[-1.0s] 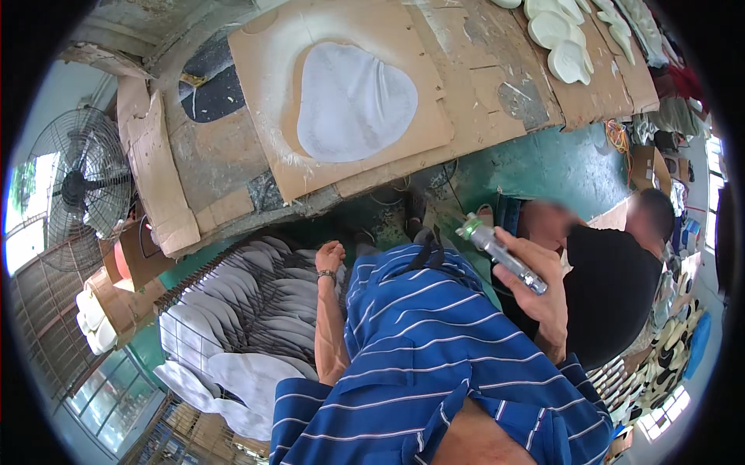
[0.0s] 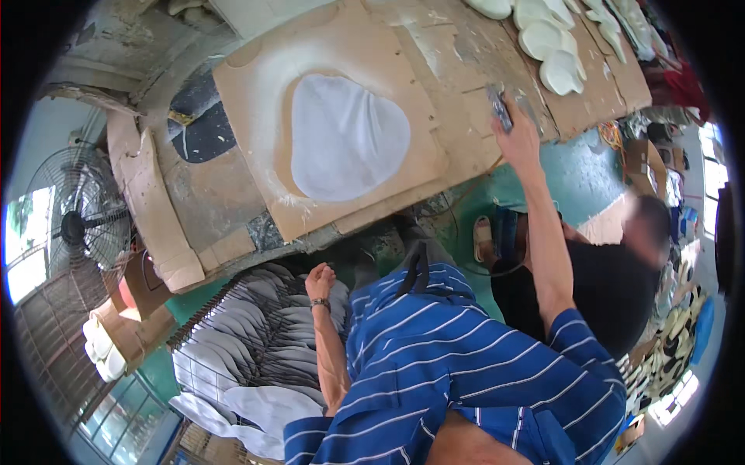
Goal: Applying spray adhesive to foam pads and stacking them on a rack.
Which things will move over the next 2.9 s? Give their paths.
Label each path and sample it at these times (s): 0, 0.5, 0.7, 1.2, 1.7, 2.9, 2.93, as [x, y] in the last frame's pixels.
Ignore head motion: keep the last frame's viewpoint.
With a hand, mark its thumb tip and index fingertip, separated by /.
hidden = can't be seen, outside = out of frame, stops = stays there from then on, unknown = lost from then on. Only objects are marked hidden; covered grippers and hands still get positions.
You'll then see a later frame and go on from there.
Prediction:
metal spray gun: [499, 109] [476, 82] stops
light grey saddle-shaped fabric pad: [346, 138] [346, 138] [349, 131] [344, 134] [345, 133] [293, 204] [292, 207]
left hand: [326, 265]/[326, 262] [335, 211]/[328, 206] [352, 216]/[348, 211] [363, 240]/[358, 234] [360, 230]/[355, 225] [336, 232]/[316, 220] [334, 227]/[312, 212]
right hand: [494, 121]/[509, 95] [408, 99]/[408, 92] [374, 90]/[376, 86] [362, 87]/[365, 84] [369, 89]/[378, 92] [323, 142]/[329, 150] [323, 141]/[328, 149]

